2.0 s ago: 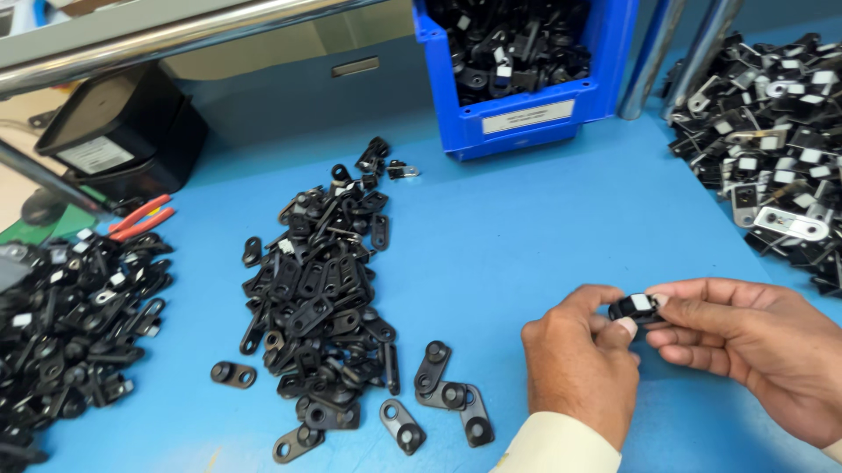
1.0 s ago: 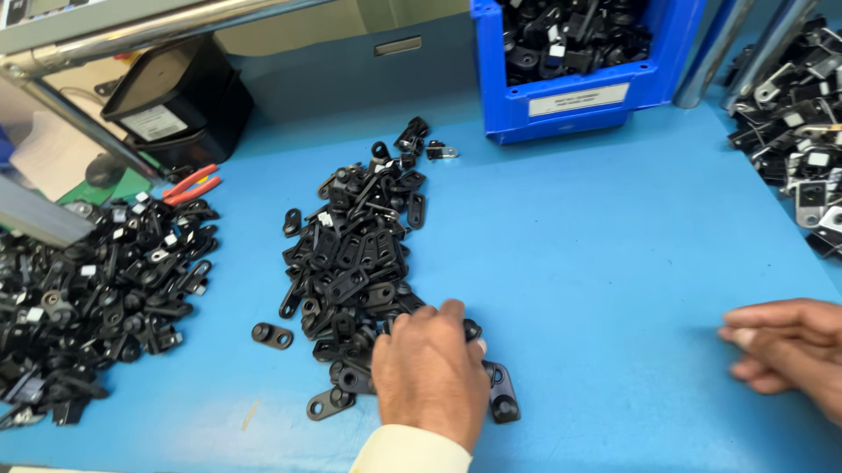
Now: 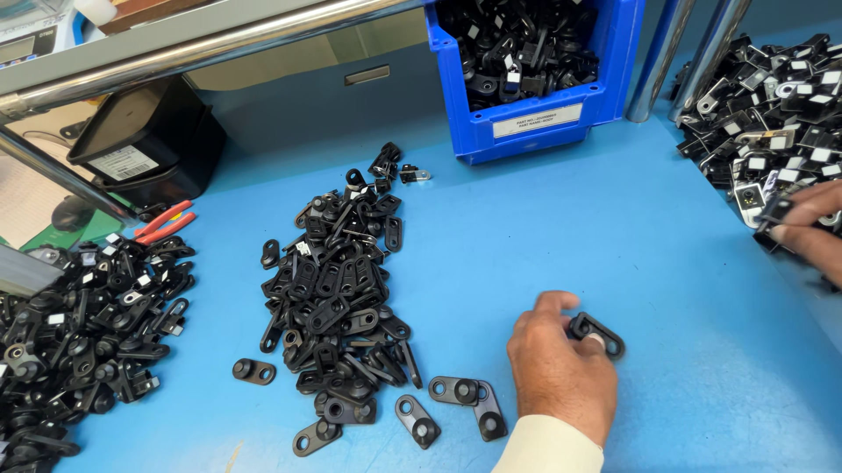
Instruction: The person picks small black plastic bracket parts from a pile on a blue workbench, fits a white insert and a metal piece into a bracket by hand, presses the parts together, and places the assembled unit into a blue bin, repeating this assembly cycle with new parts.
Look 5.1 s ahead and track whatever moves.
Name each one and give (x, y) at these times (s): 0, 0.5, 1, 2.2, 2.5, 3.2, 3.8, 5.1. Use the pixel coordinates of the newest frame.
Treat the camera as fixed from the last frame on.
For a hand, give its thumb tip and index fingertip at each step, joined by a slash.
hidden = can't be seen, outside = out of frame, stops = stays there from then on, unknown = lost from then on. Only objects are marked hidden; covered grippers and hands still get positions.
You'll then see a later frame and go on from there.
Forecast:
black oval plastic part: (597, 335) (594, 339) (589, 341) (650, 333) (656, 333) (647, 322) (641, 319) (653, 331)
metal bracket with white insert: (774, 214) (699, 271) (699, 290) (673, 344) (668, 336) (661, 332) stops
left hand: (589, 340)/(574, 305) (578, 335)/(572, 312) (571, 338)/(563, 330) (640, 333)/(636, 337) (659, 349)/(645, 349) (653, 341)/(622, 307) (661, 344)/(642, 309) (666, 347)/(647, 314)
right hand: (755, 220)/(754, 223) (710, 269)/(715, 232) (698, 307)/(703, 278) (675, 357)/(676, 327) (674, 352)/(672, 329) (682, 322)/(673, 321) (686, 327)/(681, 340) (692, 356)/(676, 338)

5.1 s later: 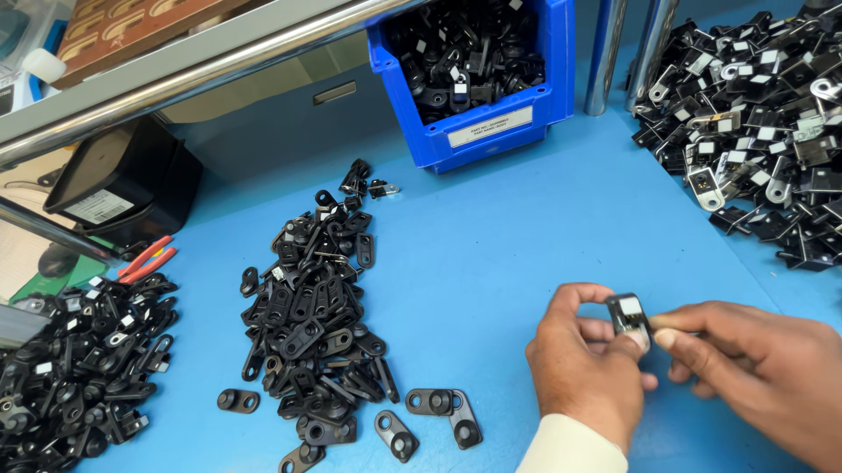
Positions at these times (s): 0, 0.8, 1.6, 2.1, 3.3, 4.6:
black oval plastic part: (628, 319) (624, 307) (658, 311) (680, 310) (646, 299) (616, 310)
metal bracket with white insert: (631, 317) (622, 305) (662, 317) (682, 317) (644, 300) (629, 303)
left hand: (636, 335)/(616, 304) (639, 318)/(597, 300) (684, 313)/(666, 298) (669, 301)/(663, 305) (623, 292)/(628, 297) (625, 329)/(607, 301)
right hand: (669, 340)/(654, 323) (664, 345)/(653, 330) (714, 311)/(698, 316) (700, 310)/(688, 326) (674, 297)/(656, 299) (666, 295)/(647, 302)

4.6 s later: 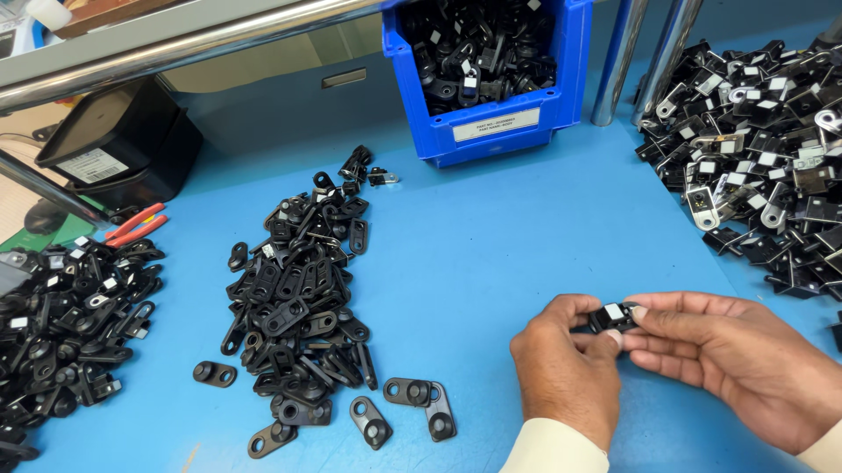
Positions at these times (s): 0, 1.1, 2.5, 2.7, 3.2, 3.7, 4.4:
black oval plastic part: (407, 392) (407, 392) (525, 341) (540, 368) (540, 380) (543, 385) (597, 347)
metal bracket with white insert: (838, 335) hidden (782, 327) (789, 317) (662, 343) (645, 328) (625, 319)
left hand: (610, 338)/(595, 309) (350, 346)/(342, 320) (523, 369)/(523, 350) (553, 393)/(543, 380) (539, 375)/(529, 361) (529, 378)/(524, 371) (573, 329)/(570, 341)
right hand: (654, 309)/(635, 315) (709, 326)/(699, 315) (718, 326)/(726, 322) (731, 331)/(737, 316) (647, 356)/(651, 327) (641, 342)/(652, 320) (629, 340)/(627, 315)

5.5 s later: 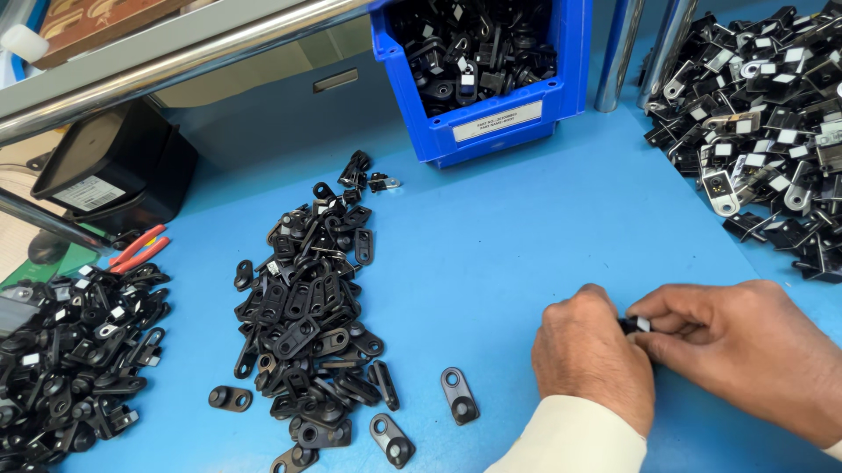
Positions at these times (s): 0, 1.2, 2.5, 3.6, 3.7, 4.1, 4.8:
black oval plastic part: (625, 326) (605, 308) (611, 316) (613, 318) (612, 314) (625, 324) (635, 323)
metal bracket with white insert: (639, 323) (620, 314) (611, 312) (616, 317) (623, 315) (641, 324) (646, 321)
left hand: (628, 342)/(610, 332) (615, 335)/(595, 299) (618, 334)/(595, 303) (631, 338)/(598, 296) (642, 324)/(617, 301) (631, 310)/(627, 315) (634, 310)/(617, 316)
right hand: (649, 343)/(642, 315) (636, 300)/(632, 301) (645, 342)/(644, 342) (656, 336)/(646, 344) (663, 334)/(652, 340) (674, 310)/(650, 329) (680, 313)/(666, 314)

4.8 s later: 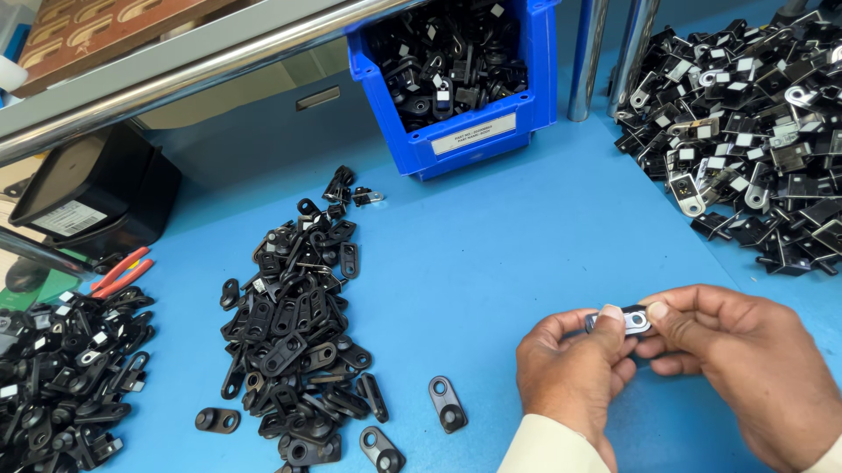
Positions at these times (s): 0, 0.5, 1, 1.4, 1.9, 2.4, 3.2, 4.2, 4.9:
black oval plastic part: (618, 322) (637, 310) (619, 316) (629, 312) (619, 327) (470, 105) hidden hidden hidden
metal bracket with white insert: (629, 319) (641, 310) (629, 311) (635, 315) (625, 328) (476, 103) hidden hidden hidden
black oval plastic part: (447, 403) (447, 403) (447, 403) (447, 403) (447, 403) (447, 403) (449, 380) (534, 339) (551, 348)
metal bracket with white insert: (687, 194) (687, 194) (687, 194) (687, 194) (687, 194) (687, 194) (687, 194) (676, 190) (652, 290)
left hand: (616, 310)/(601, 316) (637, 319)/(623, 330) (626, 316)/(603, 319) (627, 314)/(615, 330) (610, 332)/(602, 326) (559, 348)/(556, 337) (457, 392)/(440, 360) (530, 336)/(515, 299) (542, 340)/(532, 324)
right hand: (661, 310)/(648, 312) (674, 311)/(658, 328) (664, 316)/(649, 329) (653, 304)/(642, 313) (643, 307)/(637, 319) (502, 91)/(497, 97) (707, 255)/(704, 242) (672, 193)/(671, 164) (652, 303)/(643, 271)

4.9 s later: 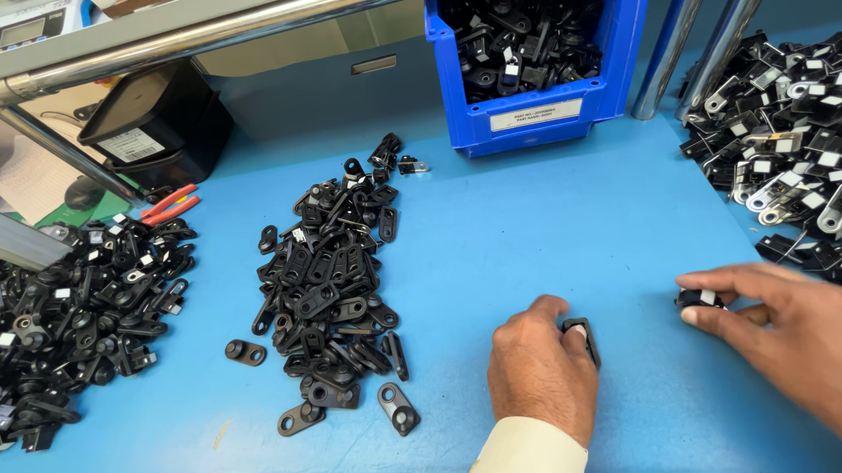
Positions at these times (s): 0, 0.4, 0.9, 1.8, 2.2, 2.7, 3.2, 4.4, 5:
black oval plastic part: (581, 340) (604, 343) (655, 345) (645, 345) (641, 339) (636, 332) (613, 333) (626, 324) (636, 320)
metal bracket with white insert: (700, 300) (681, 304) (680, 333) (668, 354) (665, 347) (661, 338) (636, 331) (634, 319) (643, 317)
left hand: (572, 332)/(563, 316) (585, 334)/(580, 335) (632, 331)/(632, 348) (637, 344)/(630, 345) (650, 346)/(639, 342) (642, 353)/(621, 329) (631, 354)/(611, 318) (634, 345)/(612, 310) (657, 331)/(599, 308)
right hand: (689, 317)/(684, 285) (678, 318)/(685, 283) (679, 354)/(682, 327) (667, 377)/(661, 342) (665, 343)/(663, 325) (666, 327)/(660, 327) (658, 332)/(659, 328) (659, 351)/(651, 359) (679, 334)/(662, 336)

